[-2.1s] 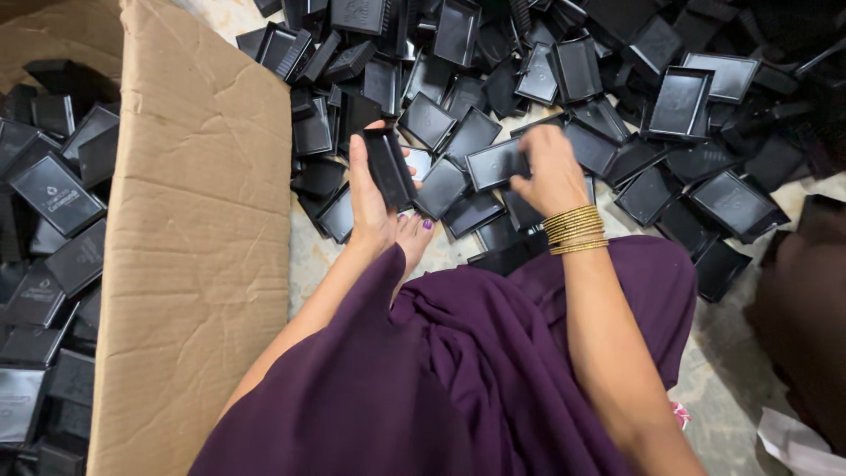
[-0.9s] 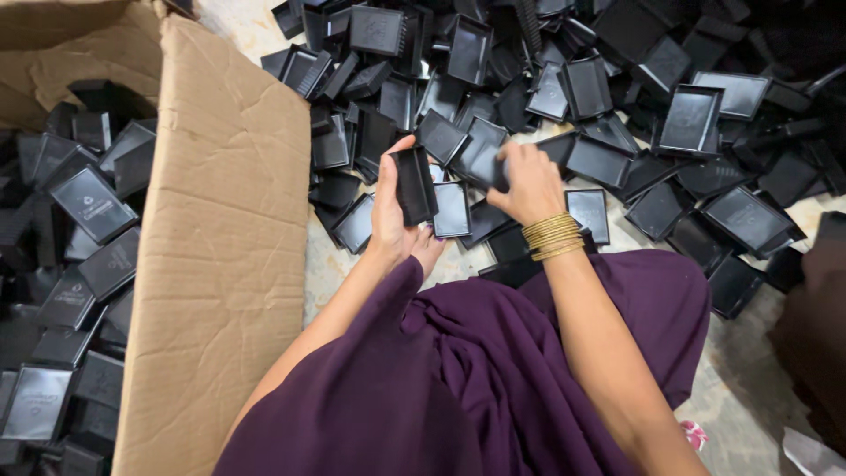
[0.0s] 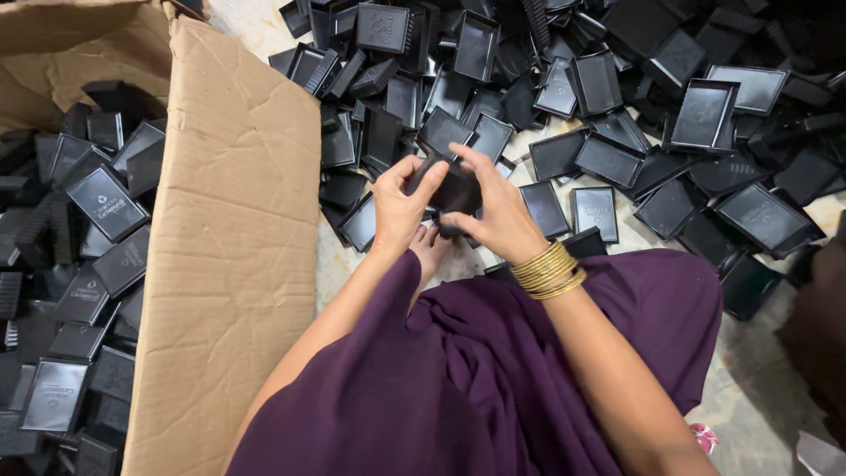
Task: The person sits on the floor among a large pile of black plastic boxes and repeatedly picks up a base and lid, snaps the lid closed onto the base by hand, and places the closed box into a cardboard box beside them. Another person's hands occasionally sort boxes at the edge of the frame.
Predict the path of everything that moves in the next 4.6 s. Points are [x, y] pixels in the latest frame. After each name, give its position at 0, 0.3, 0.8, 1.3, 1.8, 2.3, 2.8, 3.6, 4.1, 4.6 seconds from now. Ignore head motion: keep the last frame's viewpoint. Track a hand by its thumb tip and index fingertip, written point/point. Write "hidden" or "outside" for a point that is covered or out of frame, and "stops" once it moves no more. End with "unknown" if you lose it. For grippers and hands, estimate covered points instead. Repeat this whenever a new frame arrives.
black plastic box base: hidden hidden [429, 184] [429, 184] [429, 184] [428, 178] [433, 175] [451, 183] [298, 132] hidden
black plastic box lid: hidden hidden hidden [521, 176] [539, 139] [518, 157] [450, 174] [453, 176] [296, 127] hidden
black plastic box: [702, 114] [702, 114] [702, 114] [702, 114] [702, 114] [702, 114] [702, 114] [702, 114] [702, 114] [658, 117]
left hand: [437, 159]/[434, 171] [434, 170]/[414, 187] [295, 130]/[328, 108] [354, 140]/[338, 118] [373, 141]/[365, 133] [430, 194]/[402, 150] [428, 162]/[434, 131] [436, 167]/[429, 171] [439, 239]/[436, 226] [374, 156]/[383, 149]
right hand: [451, 216]/[463, 147] [453, 214]/[459, 191] [439, 228]/[462, 198] [540, 167]/[567, 149] [524, 174]/[551, 136] [508, 186]/[533, 150] [443, 198]/[468, 146] [449, 200]/[458, 175] [501, 160]/[525, 124] [629, 144]/[665, 134]

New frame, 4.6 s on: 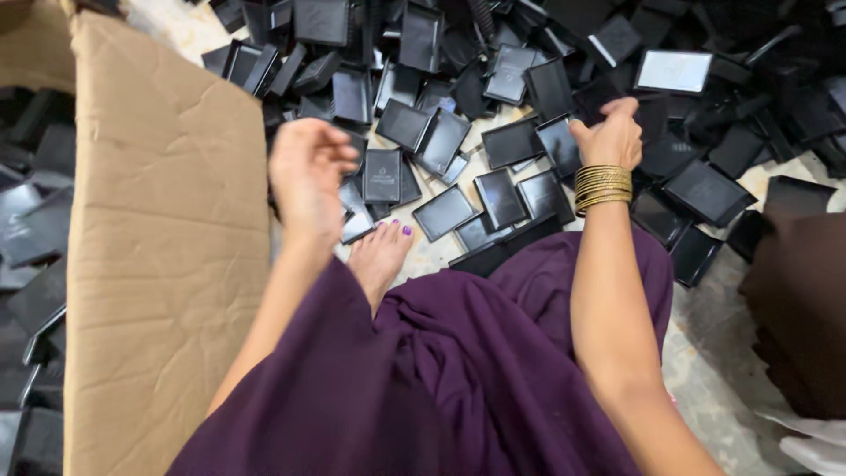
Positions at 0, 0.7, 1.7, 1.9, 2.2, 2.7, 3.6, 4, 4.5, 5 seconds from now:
black plastic box: [601, 100] [391, 165] [0, 428] stops
black plastic box base: hidden hidden [367, 195] [362, 190] [364, 184] [378, 185] [384, 192] [41, 135] hidden hidden
black plastic box lid: [444, 213] [444, 213] [422, 207] [419, 195] [430, 184] [398, 176] [385, 186] [32, 128] hidden hidden
black plastic box lid: hidden hidden hidden hidden hidden hidden hidden hidden [421, 197] [423, 165]
left hand: [323, 156]/[332, 147] [356, 157]/[351, 131] [324, 165]/[375, 176] [321, 167]/[364, 161] [326, 161]/[352, 141] [351, 162]/[368, 135] [375, 164]/[356, 189] [16, 185]/[94, 116] [353, 149]/[359, 146] [393, 170]/[378, 157]
right hand: [578, 128]/[610, 117] [395, 195]/[391, 159] [438, 222]/[436, 213] [433, 181]/[431, 182] [420, 195]/[451, 171] [403, 189]/[415, 140] [394, 210]/[392, 180] [403, 174]/[396, 158] [422, 205]/[437, 195] [428, 185]/[423, 165]

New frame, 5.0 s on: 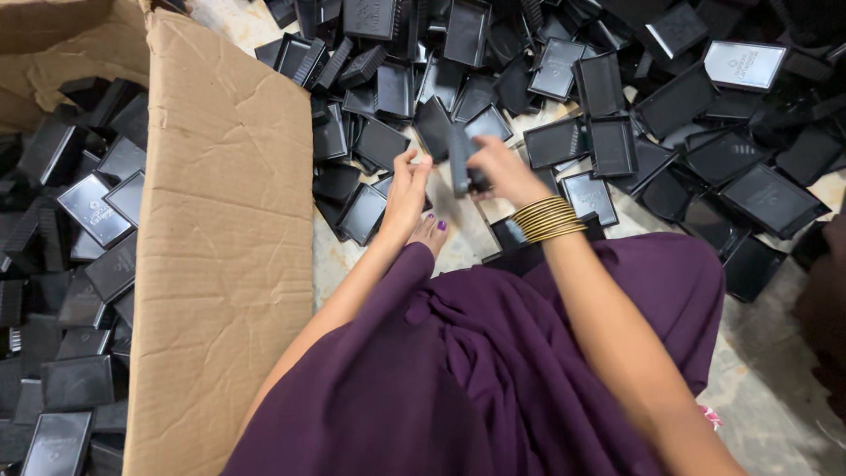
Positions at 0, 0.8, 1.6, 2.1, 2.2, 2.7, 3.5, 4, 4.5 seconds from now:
black plastic box base: [422, 178] [433, 157] [429, 167] [441, 167] [440, 172] hidden hidden hidden hidden
black plastic box lid: [461, 160] [454, 159] [446, 166] [440, 162] [427, 171] hidden hidden hidden hidden
left hand: [431, 165]/[417, 151] [433, 153]/[426, 153] [437, 166]/[429, 125] [415, 149]/[415, 156] [416, 159]/[410, 159] [442, 235]/[433, 222] [410, 207]/[410, 193] [251, 150]/[241, 138] [444, 131]/[430, 86]
right hand: [466, 180]/[461, 160] [463, 170]/[453, 146] [443, 192]/[454, 133] [446, 183]/[453, 158] [440, 194]/[450, 170] [620, 17]/outside [613, 18]/[620, 22] outside [550, 91]/[502, 100]

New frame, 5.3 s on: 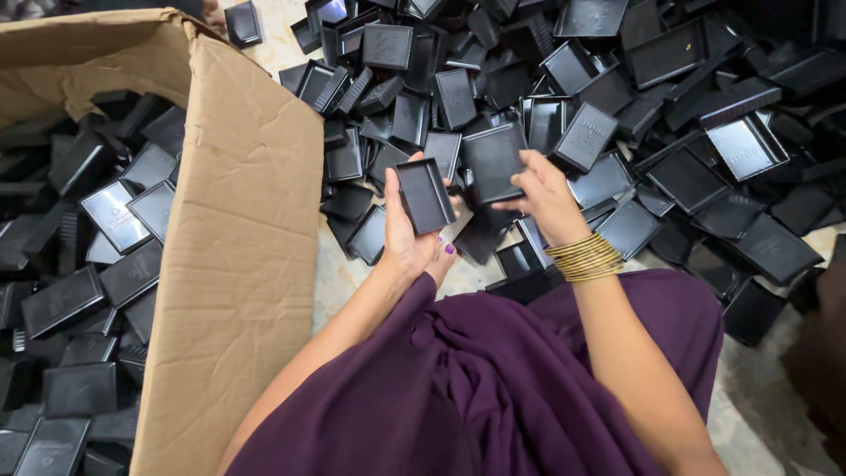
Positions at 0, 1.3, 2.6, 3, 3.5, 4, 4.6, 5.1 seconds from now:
black plastic box base: [424, 196] [424, 195] [460, 187] [451, 180] [319, 160] hidden hidden hidden
black plastic box lid: [496, 163] [444, 188] [460, 183] [451, 177] [320, 155] hidden hidden hidden
left hand: [390, 169]/[422, 150] [403, 176]/[424, 149] [431, 184]/[428, 183] [434, 180]/[420, 169] [281, 162]/[260, 141] [385, 145]/[382, 133] [473, 180]/[476, 173] [431, 159]/[454, 149]
right hand: [514, 177]/[499, 159] [443, 219]/[458, 159] [459, 208]/[462, 179] [466, 195]/[451, 179] [451, 227]/[449, 206] [480, 203]/[483, 206] [565, 148]/[612, 123] [486, 172]/[481, 159]

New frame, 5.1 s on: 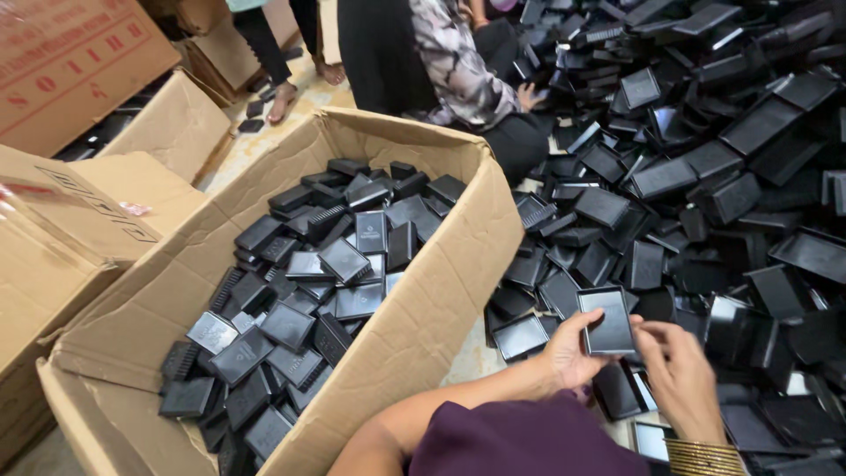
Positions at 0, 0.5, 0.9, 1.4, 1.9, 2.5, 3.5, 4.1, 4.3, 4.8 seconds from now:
black plastic box base: [607, 321] [594, 322] [588, 324] [562, 329] [595, 336] [589, 337] [588, 340] [473, 229] [427, 203] hidden
black plastic box lid: hidden hidden hidden hidden [610, 334] [597, 336] [593, 337] [474, 227] [428, 202] hidden
black plastic box base: hidden hidden hidden hidden hidden hidden hidden [736, 334] [728, 327] [605, 315]
left hand: [600, 308]/[623, 311] [580, 288]/[595, 286] [576, 298]/[589, 299] [541, 294]/[566, 295] [606, 325]/[602, 306] [579, 303]/[602, 298] [594, 319]/[570, 325] [441, 236]/[470, 228] [456, 232]/[483, 225] [603, 305]/[615, 285]
right hand: [648, 346]/[646, 332] [623, 391]/[629, 359] [664, 345]/[655, 324] [605, 368]/[623, 351] [631, 346]/[629, 324] [591, 357]/[614, 319] [598, 362]/[610, 342] [678, 340]/[732, 325] [720, 351]/[770, 335] [605, 356]/[637, 334]

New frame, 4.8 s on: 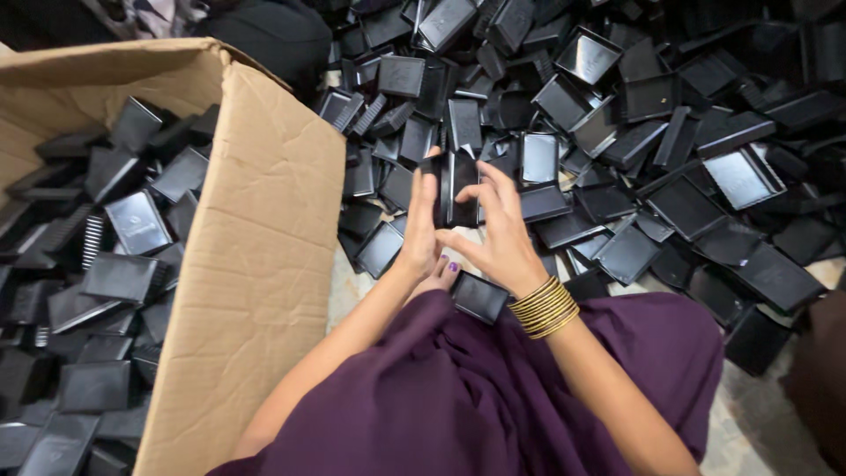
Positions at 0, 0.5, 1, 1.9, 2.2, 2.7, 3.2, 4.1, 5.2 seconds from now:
black plastic box base: [436, 189] [442, 204] [438, 199] [447, 198] [438, 219] [435, 228] [119, 185] hidden hidden
black plastic box lid: [461, 189] [461, 196] [453, 196] [448, 195] [441, 213] [438, 223] [120, 182] hidden hidden
black plastic box base: hidden hidden hidden hidden hidden hidden hidden [462, 121] [467, 193]
black plastic box lid: [542, 202] [542, 202] [542, 202] [542, 202] [542, 202] [542, 202] [534, 205] [528, 209] [482, 193]
left hand: [431, 179]/[439, 152] [422, 188]/[440, 161] [419, 187]/[436, 159] [421, 185]/[431, 168] [430, 198]/[418, 210] [435, 211]/[428, 215] [213, 175]/[246, 134] [477, 157]/[467, 115] [474, 187]/[472, 149]
right hand: [449, 230]/[466, 195] [457, 223]/[478, 177] [453, 224]/[472, 176] [444, 240]/[467, 169] [453, 238]/[457, 208] [440, 246]/[452, 224] [549, 229]/[548, 201] [529, 238]/[545, 193] [474, 218]/[488, 161]

